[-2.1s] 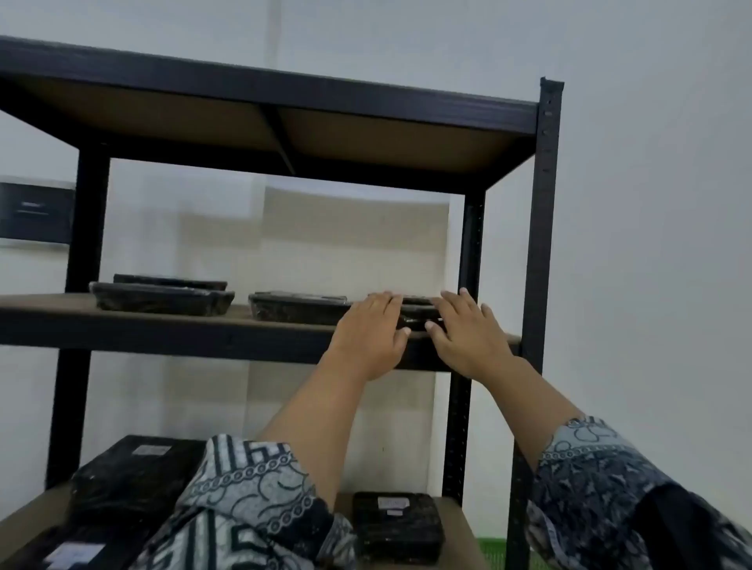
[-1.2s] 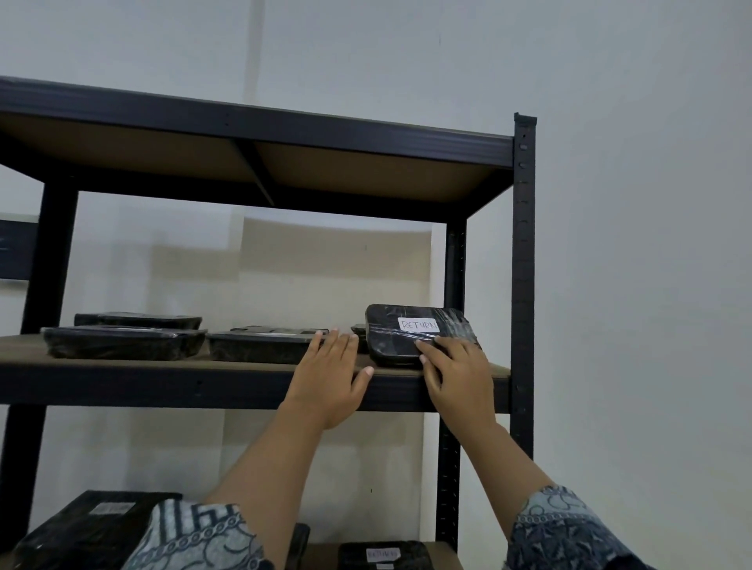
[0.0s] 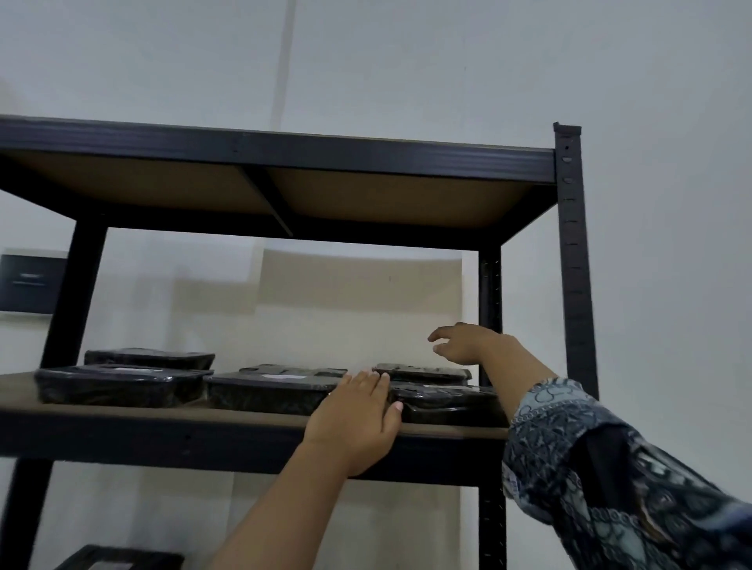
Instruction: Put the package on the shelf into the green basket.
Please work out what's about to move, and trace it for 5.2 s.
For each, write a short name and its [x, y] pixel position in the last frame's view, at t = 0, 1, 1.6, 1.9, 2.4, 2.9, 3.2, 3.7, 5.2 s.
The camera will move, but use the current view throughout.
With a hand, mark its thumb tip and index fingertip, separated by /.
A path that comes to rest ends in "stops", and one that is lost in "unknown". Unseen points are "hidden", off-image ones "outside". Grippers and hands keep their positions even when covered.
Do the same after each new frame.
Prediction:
black wrapped RETURN package: [423, 374] [414, 359] [420, 331] [409, 316] [434, 363] outside outside outside outside
left hand: [398, 397]/[389, 364] [394, 398]/[384, 370] [394, 399]/[383, 371] [392, 396]/[383, 370] [395, 494]/[378, 430] outside outside outside outside
right hand: [434, 343]/[429, 337] [446, 380]/[458, 367] [452, 327]/[458, 324] [446, 310]/[459, 299] [506, 335]/[506, 299] outside outside outside outside

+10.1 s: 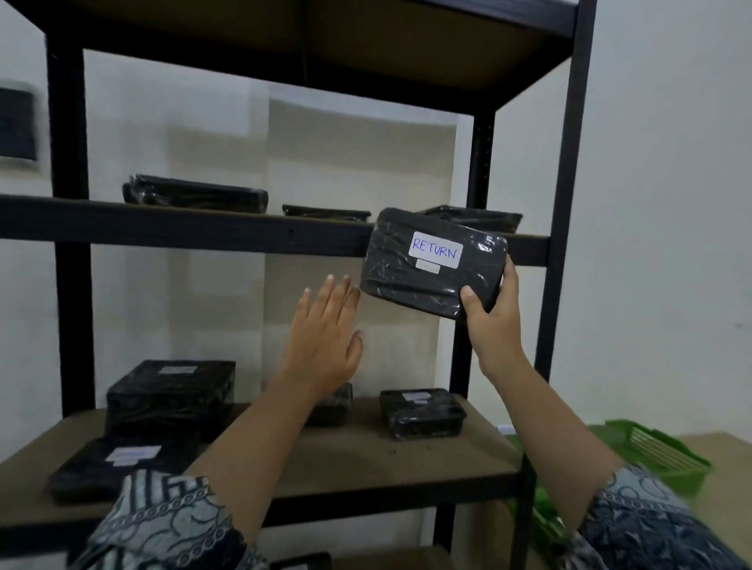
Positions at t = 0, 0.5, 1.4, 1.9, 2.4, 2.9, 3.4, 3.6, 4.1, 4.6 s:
black package with blue RETURN label: [432, 264] [554, 413] [650, 556] outside outside outside outside outside hidden hidden
left hand: [359, 330]/[350, 289] [478, 464]/[464, 424] [619, 569]/[588, 526] outside/[582, 543] outside/[581, 544] outside/[599, 543] outside/[504, 504] [477, 529]/[455, 461] [378, 327]/[365, 272] [344, 224]/[334, 193]
right hand: [464, 289]/[499, 250] [596, 436]/[620, 398] [688, 553]/[676, 528] outside outside/[658, 558] outside outside/[539, 521] [493, 521]/[482, 462] [404, 328]/[404, 284] [364, 216]/[364, 194]

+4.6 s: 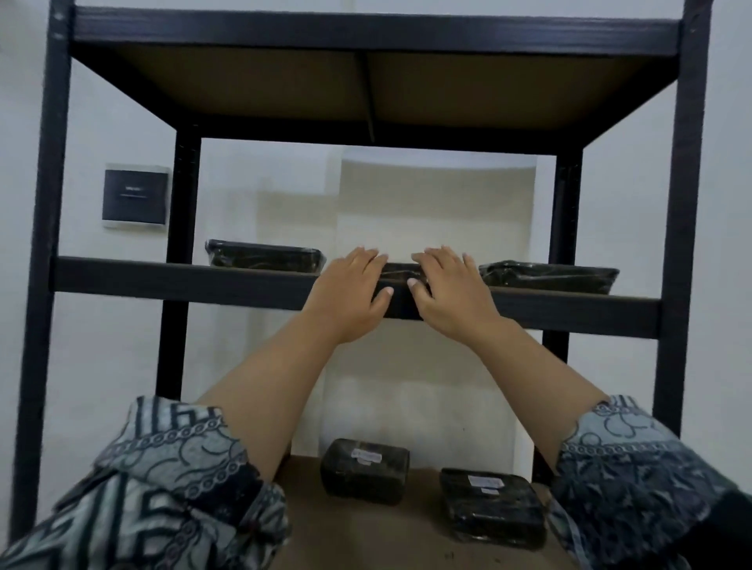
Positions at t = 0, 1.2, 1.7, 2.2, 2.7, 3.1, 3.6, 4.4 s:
small black wrapped RETURN tray: [399, 271] [381, 263] [386, 254] [392, 264] stops
wide black wrapped RETURN tray: [266, 259] [266, 259] [266, 259] [266, 259] [266, 259] [258, 256] [263, 243] [281, 262]
left hand: [389, 285]/[382, 251] [391, 266]/[381, 271] [390, 264]/[381, 266] [386, 262]/[377, 262] [227, 216]/[228, 195] [188, 246]/[197, 238] [179, 245]/[198, 254] [181, 248]/[198, 251]
right hand: [411, 276]/[414, 252] [404, 273]/[404, 255] [414, 272]/[407, 253] [405, 257]/[400, 239] [284, 238]/[288, 228] [261, 242]/[275, 247] [252, 250]/[278, 246] [268, 210]/[282, 216]

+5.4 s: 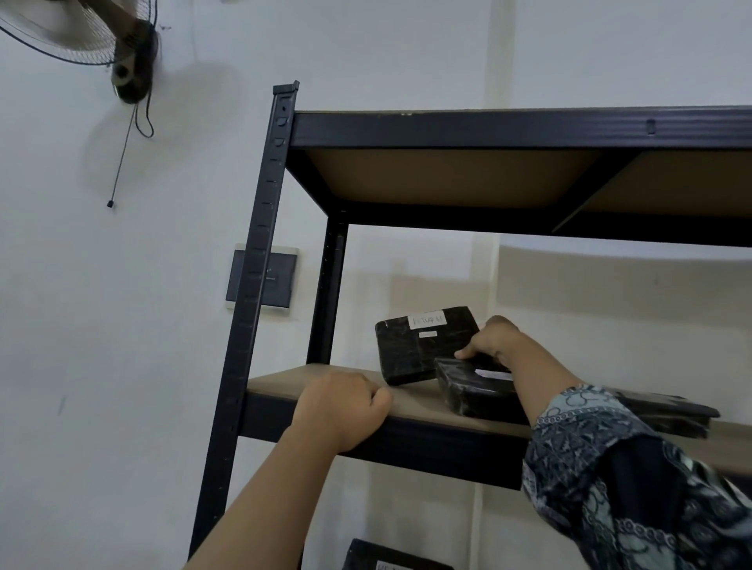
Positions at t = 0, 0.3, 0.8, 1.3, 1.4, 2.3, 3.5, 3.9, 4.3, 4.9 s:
black wrapped box with faint label: [427, 344] [423, 342] [422, 312] [465, 307] [488, 321] outside hidden outside outside outside
left hand: [380, 385]/[356, 411] [380, 386]/[356, 408] [379, 382]/[367, 404] [390, 408]/[379, 384] [395, 444]/[383, 401] outside unknown
right hand: [453, 359]/[478, 346] [447, 356]/[466, 347] [452, 316]/[472, 301] [521, 330]/[542, 294] [550, 350]/[574, 309] outside unknown

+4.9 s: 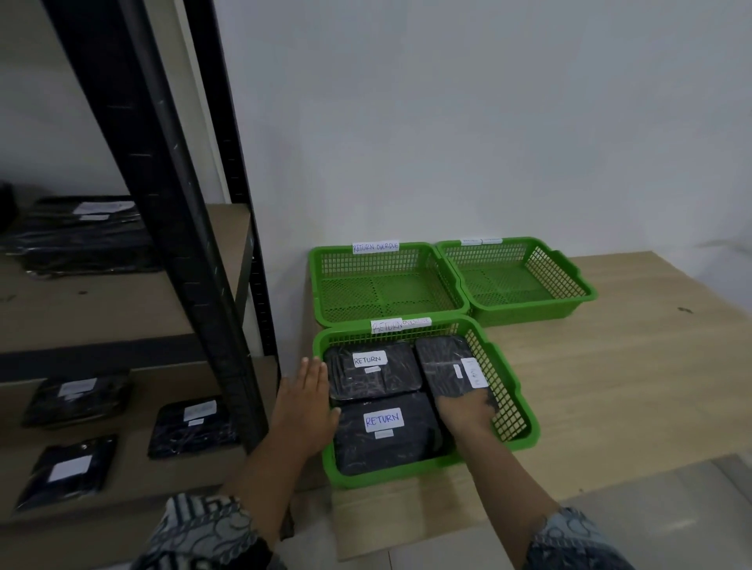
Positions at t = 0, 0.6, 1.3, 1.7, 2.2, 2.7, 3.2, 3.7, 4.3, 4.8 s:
thick black wrapped RETURN container: [85, 235] [85, 235] [85, 235] [85, 235] [89, 233] [84, 260] [39, 332] [153, 467] [386, 360] [375, 282]
left hand: [339, 399]/[322, 355] [307, 430]/[294, 374] [5, 367]/[14, 308] outside/[4, 264] outside/[19, 278] outside/[8, 276] outside [71, 521]/[97, 455] [318, 426]/[319, 396] [339, 313]/[330, 299]
right hand: [434, 401]/[467, 398] [330, 419]/[343, 363] [84, 372]/[97, 315] [72, 267]/[62, 208] [117, 263]/[93, 226] [120, 312]/[95, 277] [88, 386]/[59, 355] [174, 525]/[184, 484] [405, 401]/[399, 376] [393, 312]/[386, 291]

